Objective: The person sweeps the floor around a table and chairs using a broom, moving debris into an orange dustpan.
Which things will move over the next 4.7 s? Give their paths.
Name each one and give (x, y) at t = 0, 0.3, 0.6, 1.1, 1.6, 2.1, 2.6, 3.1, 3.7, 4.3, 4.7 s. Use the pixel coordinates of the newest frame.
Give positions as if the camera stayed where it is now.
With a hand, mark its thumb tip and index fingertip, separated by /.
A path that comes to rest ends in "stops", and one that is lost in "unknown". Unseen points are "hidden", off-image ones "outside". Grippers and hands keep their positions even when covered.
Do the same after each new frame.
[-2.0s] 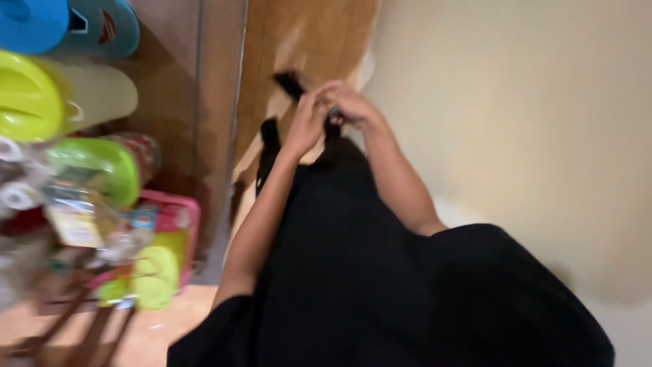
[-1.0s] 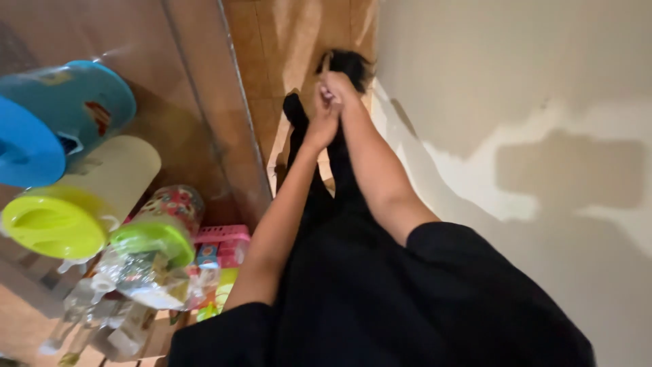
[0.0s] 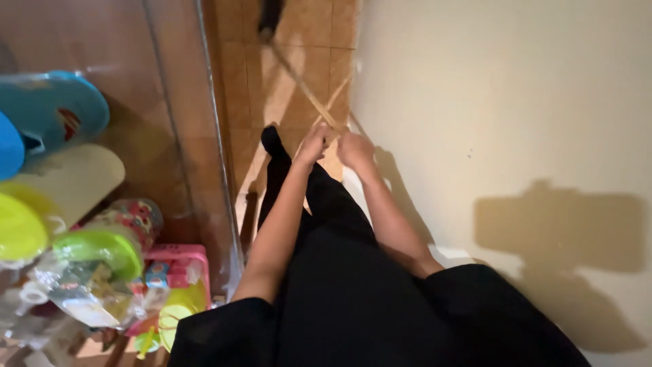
black-bristled broom with wooden handle: (290, 69) (268, 143) (266, 125) (292, 30) (281, 17) (261, 107) outside (258, 59) outside (366, 22) (322, 4)
left hand: (323, 125)/(325, 127) (325, 122)/(339, 125) (319, 124)/(318, 114) (340, 94)/(324, 77) (333, 86)/(311, 75) (320, 91)/(300, 79) (328, 99)/(324, 84) (340, 87)/(331, 76) (352, 94)/(345, 80) (359, 78)/(340, 62) (317, 60)/(304, 52)
right hand: (340, 140)/(344, 138) (329, 122)/(332, 120) (313, 104)/(319, 102) (360, 34)/(365, 33) (342, 69)/(347, 71) (305, 85)/(306, 83) (350, 18)/(352, 24) (336, 86)/(342, 80) (397, 13)/(396, 16) (347, 88)/(369, 78) (293, 56)/(295, 59)

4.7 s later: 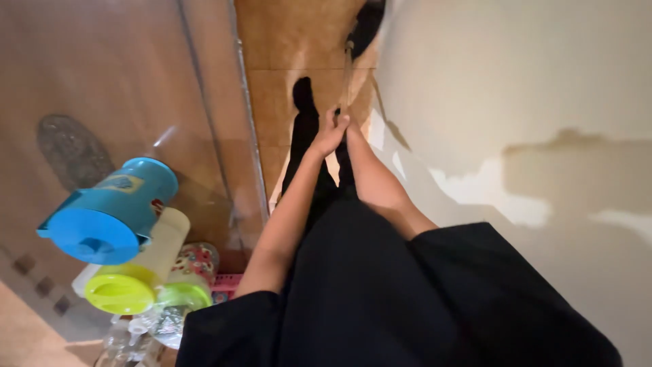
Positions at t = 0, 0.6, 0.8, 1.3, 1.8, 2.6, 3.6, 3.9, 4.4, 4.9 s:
black-bristled broom with wooden handle: (350, 56) (352, 3) (359, 30) (333, 19) (347, 2) (304, 51) outside (344, 29) outside outside
left hand: (347, 117)/(334, 105) (334, 67)/(323, 50) (346, 89)/(338, 75) (315, 66)/(302, 53) (329, 66)/(319, 55) (354, 68)/(343, 61) (383, 27)/(368, 20) (388, 42)/(367, 22) (376, 16)/(353, 2) (408, 9)/outside
right hand: (324, 105)/(325, 104) (352, 71)/(347, 65) (342, 98)/(342, 100) (317, 40)/(313, 50) (347, 62)/(352, 48) (380, 39)/(378, 40) (397, 15)/(396, 14) (411, 15)/(410, 18) outside outside

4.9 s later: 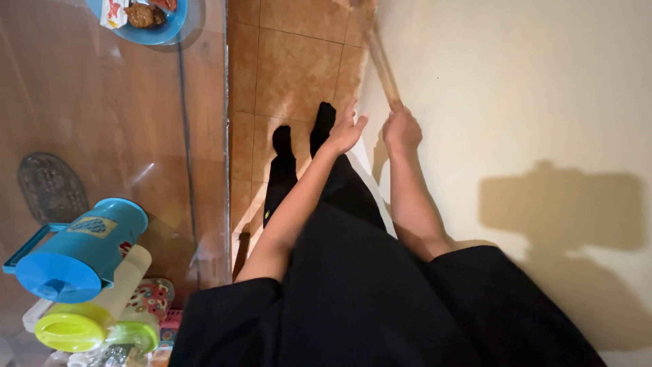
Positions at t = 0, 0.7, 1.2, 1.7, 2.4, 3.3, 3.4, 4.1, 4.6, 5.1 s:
black-bristled broom with wooden handle: (374, 46) (326, 72) (335, 33) (329, 85) (340, 24) (280, 89) (295, 71) outside outside outside
left hand: (365, 116)/(352, 98) (330, 112)/(308, 101) (335, 92)/(314, 82) (338, 115)/(315, 106) (339, 85)/(320, 79) (340, 93)/(334, 82) (343, 95)/(336, 87) (361, 45)/(357, 33) (360, 16)/(352, 1) outside
right hand: (392, 114)/(396, 100) (316, 109)/(308, 103) (345, 78)/(343, 73) (313, 118)/(309, 120) (343, 84)/(339, 84) (339, 88)/(344, 86) (354, 71)/(359, 70) (417, 4)/(414, 1) (380, 32)/(392, 23) outside

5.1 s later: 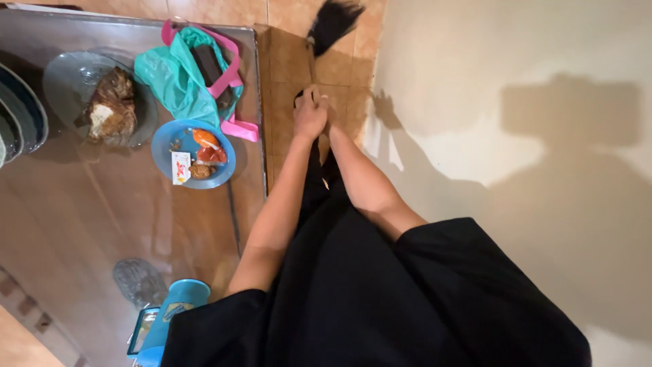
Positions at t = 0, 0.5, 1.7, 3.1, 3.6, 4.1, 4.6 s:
black-bristled broom with wooden handle: (314, 47) (335, 32) outside (277, 3) (351, 17) (275, 28) (263, 12)
left hand: (325, 97)/(313, 85) (374, 85)/(367, 74) (323, 26)/(302, 26) (324, 39)/(310, 28) (343, 65)/(332, 57) (313, 53)/(294, 52) (313, 32)/(297, 27)
right hand: (310, 92)/(302, 95) (373, 97)/(375, 91) (324, 14)/(320, 8) (322, 40)/(315, 21) (359, 82)/(368, 67) (311, 62)/(312, 62) (297, 38)/(299, 40)

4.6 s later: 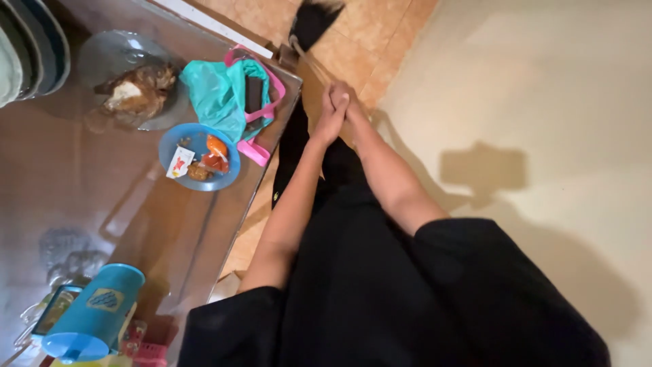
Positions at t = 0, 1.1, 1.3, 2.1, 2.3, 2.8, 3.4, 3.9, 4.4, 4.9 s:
black-bristled broom with wooden handle: (304, 51) (369, 34) (331, 15) (448, 20) outside outside outside outside outside outside
left hand: (345, 96)/(331, 81) (360, 83)/(351, 69) (339, 77)/(325, 68) (473, 76)/(468, 57) (488, 31)/(477, 15) outside outside outside outside (459, 29)/(467, 29)
right hand: (324, 84)/(324, 86) (358, 75)/(351, 84) (330, 68)/(331, 80) (430, 83)/(425, 88) (469, 34)/(464, 43) outside outside (472, 12)/(477, 6) outside (456, 32)/(447, 44)

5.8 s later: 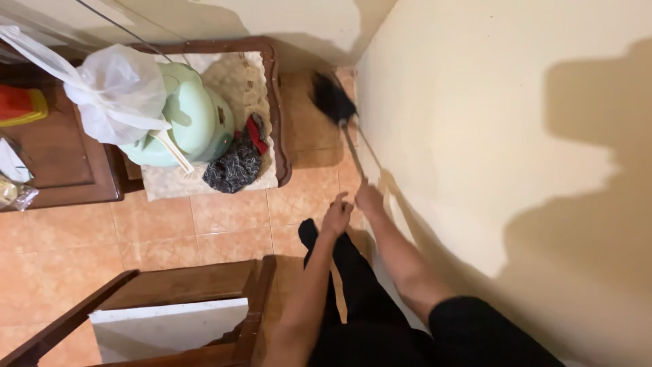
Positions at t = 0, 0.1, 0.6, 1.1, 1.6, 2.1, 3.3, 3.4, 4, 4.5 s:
black-bristled broom with wooden handle: (345, 129) (341, 152) (349, 123) (334, 135) (328, 149) (329, 186) (267, 212) (271, 206) (236, 258) (236, 254)
left hand: (351, 204)/(346, 192) (350, 210)/(342, 205) (371, 203)/(364, 193) (345, 211)/(337, 204) (347, 219)/(339, 212) (348, 244)/(339, 236) (297, 283)/(288, 275) (288, 290)/(278, 279) (291, 282)/(286, 288) (280, 294)/(276, 287)
right hand: (361, 194)/(367, 178) (354, 217)/(360, 203) (371, 182)/(372, 176) (353, 196)/(356, 183) (379, 188)/(377, 184) (364, 242)/(362, 226) (294, 239)/(291, 229) (283, 223)/(282, 211) (286, 294)/(291, 300) (285, 281)/(283, 274)

